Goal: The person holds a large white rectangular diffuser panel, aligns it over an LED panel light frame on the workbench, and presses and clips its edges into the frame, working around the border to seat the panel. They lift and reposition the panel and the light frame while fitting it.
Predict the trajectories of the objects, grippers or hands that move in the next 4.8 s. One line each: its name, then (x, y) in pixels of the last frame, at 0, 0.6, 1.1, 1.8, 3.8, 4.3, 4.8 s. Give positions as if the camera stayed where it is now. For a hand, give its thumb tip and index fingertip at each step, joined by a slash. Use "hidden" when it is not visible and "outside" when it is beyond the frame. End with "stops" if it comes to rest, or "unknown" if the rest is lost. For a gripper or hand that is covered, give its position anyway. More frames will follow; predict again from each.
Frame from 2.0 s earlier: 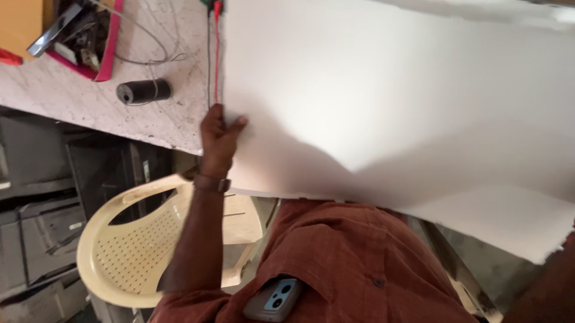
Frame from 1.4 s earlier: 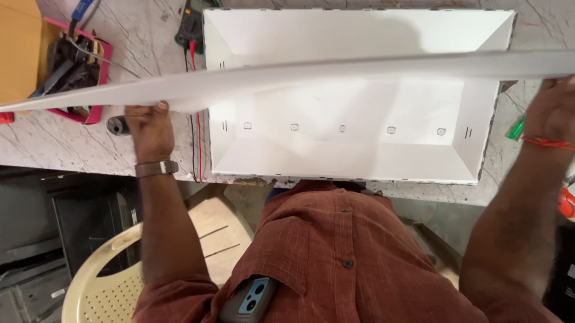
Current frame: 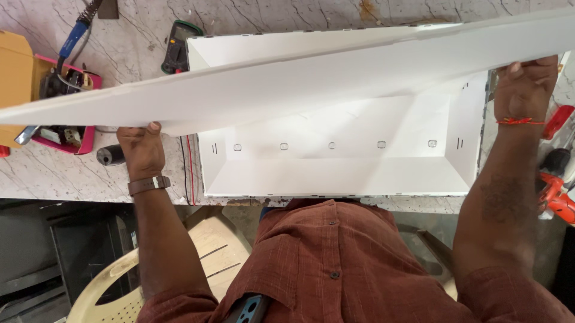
thin translucent white diffuser sheet: (314, 76) (311, 54) (335, 118) (334, 101) (314, 88) (310, 85) (319, 97)
stiff off-white diffuser panel: (314, 72) (311, 54) (335, 114) (334, 97) hidden hidden (310, 121)
left hand: (162, 103)/(144, 92) (121, 72)/(106, 67) (201, 132)/(193, 129) (205, 126)/(201, 121) (216, 107)/(194, 103) (212, 107)/(192, 103) (203, 137)/(193, 134)
right hand: (513, 48)/(530, 26) (533, 46)/(554, 30) (470, 132)/(478, 128) (473, 124)/(480, 119) unknown

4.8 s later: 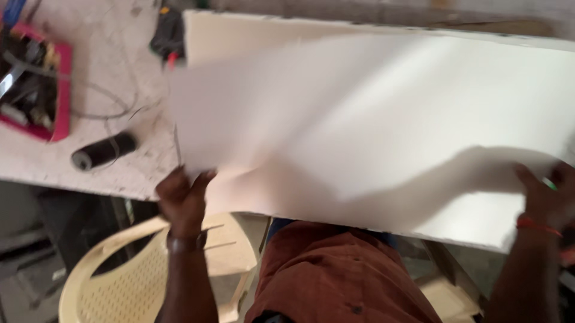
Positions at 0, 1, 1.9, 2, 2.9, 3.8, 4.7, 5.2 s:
thin translucent white diffuser sheet: (364, 135) (379, 278) outside outside (421, 252) (348, 152) (356, 141) (361, 141)
left hand: (211, 172)/(199, 169) (131, 264)/(116, 264) (145, 257)/(134, 258) (141, 260)/(132, 262) (138, 248)/(112, 240) (164, 154)/(157, 148) (172, 147)/(168, 143) (182, 140)/(174, 135)

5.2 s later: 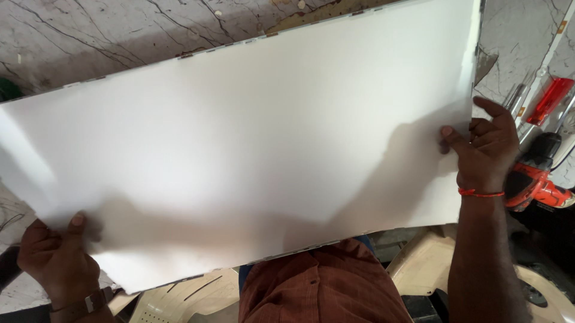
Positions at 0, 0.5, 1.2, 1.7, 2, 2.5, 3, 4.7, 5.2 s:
thin translucent white diffuser sheet: (265, 153) (269, 151) (269, 143) (252, 147) (240, 148) (213, 156) (175, 165) (129, 194) (128, 210)
left hand: (82, 217)/(70, 215) (93, 210)/(76, 208) (105, 205)/(65, 204) (91, 208)/(61, 204) (91, 210)/(77, 201) (87, 206)/(76, 195) (89, 202)/(79, 192) (100, 216)/(91, 203) (90, 219)/(78, 207)
right hand: (446, 128)/(471, 104) (448, 129)/(475, 100) (454, 124)/(478, 96) (302, 103)/(303, 63) (257, 82)/(262, 38) (160, 116)/(163, 65) (78, 128)/(61, 81) (67, 200)/(35, 179) (51, 202)/(23, 183)

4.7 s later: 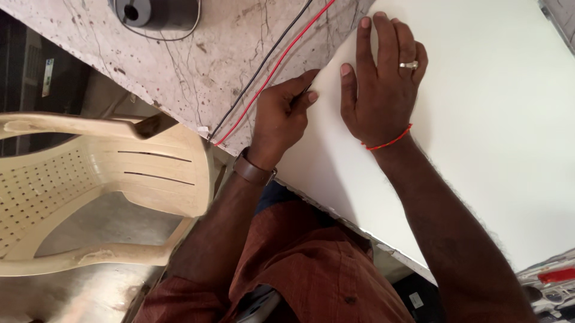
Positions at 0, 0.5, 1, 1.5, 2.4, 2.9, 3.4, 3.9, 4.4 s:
thin translucent white diffuser sheet: (440, 135) (421, 142) (410, 149) (410, 134) (390, 162) (384, 180) (373, 197) (369, 202) (388, 209)
left hand: (316, 92)/(317, 72) (316, 89)/(318, 67) (298, 116)/(299, 87) (295, 116)/(298, 88) (261, 159)/(261, 144) (239, 167)/(237, 154) (238, 169)/(224, 149) (284, 203)/(243, 177) (316, 201)/(312, 202)
right hand: (351, 65)/(369, 25) (357, 58)/(373, 20) (372, 47)/(383, 17) (364, 51)/(378, 6) (270, 189)/(266, 156) (302, 239)/(310, 209) (326, 246)/(335, 229) (347, 243)/(346, 234) (352, 235)/(348, 224)

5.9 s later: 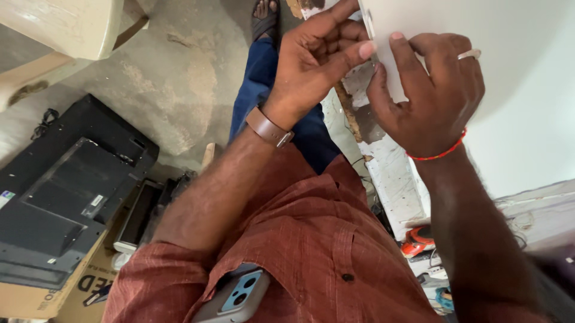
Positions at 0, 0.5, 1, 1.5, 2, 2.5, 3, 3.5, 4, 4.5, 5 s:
thin translucent white diffuser sheet: (499, 81) (494, 70) (480, 72) (477, 66) (477, 68) (476, 66) (487, 62) (493, 47) (492, 33) stops
left hand: (367, 51)/(363, 1) (366, 17)/outside (348, 11)/outside outside (346, 7)/outside (340, 20)/outside (330, 28)/(339, 5) (349, 28)/outside (349, 23)/(336, 3) (362, 20)/(365, 15) (365, 22)/(365, 15)
right hand: (387, 67)/(397, 38) (377, 68)/(378, 32) (362, 64)/(357, 26) (363, 66)/(354, 28) (353, 67)/(359, 32) (356, 66)/(359, 24) (370, 56)/(374, 18) (375, 44)/(376, 17) (374, 39)/(374, 17) (359, 36)/(368, 14) (365, 50)/(373, 12)

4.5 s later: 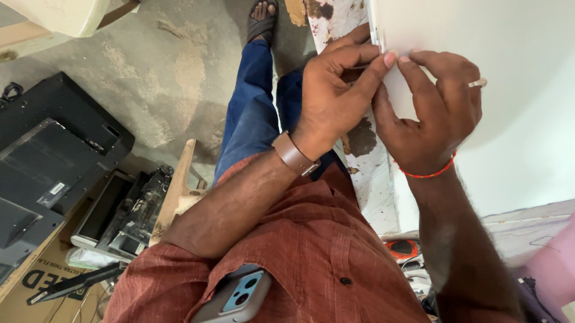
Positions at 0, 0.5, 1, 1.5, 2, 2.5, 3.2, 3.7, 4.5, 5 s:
thin translucent white diffuser sheet: (499, 94) (498, 93) (494, 96) (503, 96) (501, 93) (495, 93) (489, 89) (487, 93) (435, 122) (376, 132)
left hand: (387, 61)/(389, 56) (392, 65)/(391, 58) (385, 57)/(384, 59) (380, 72)/(385, 65) (373, 63)/(372, 49) (378, 41)/(369, 30) (375, 51)/(370, 38) (367, 64)/(370, 42) (329, 61)/(319, 60) (304, 64)/(292, 59)
right hand: (387, 77)/(401, 62) (389, 88)/(405, 62) (376, 81)/(396, 59) (380, 82)/(409, 65) (404, 78)/(408, 62) (397, 76)/(404, 61) (383, 82)/(384, 66) (372, 91)/(375, 66) (348, 172)/(359, 156) (342, 197)/(352, 188)

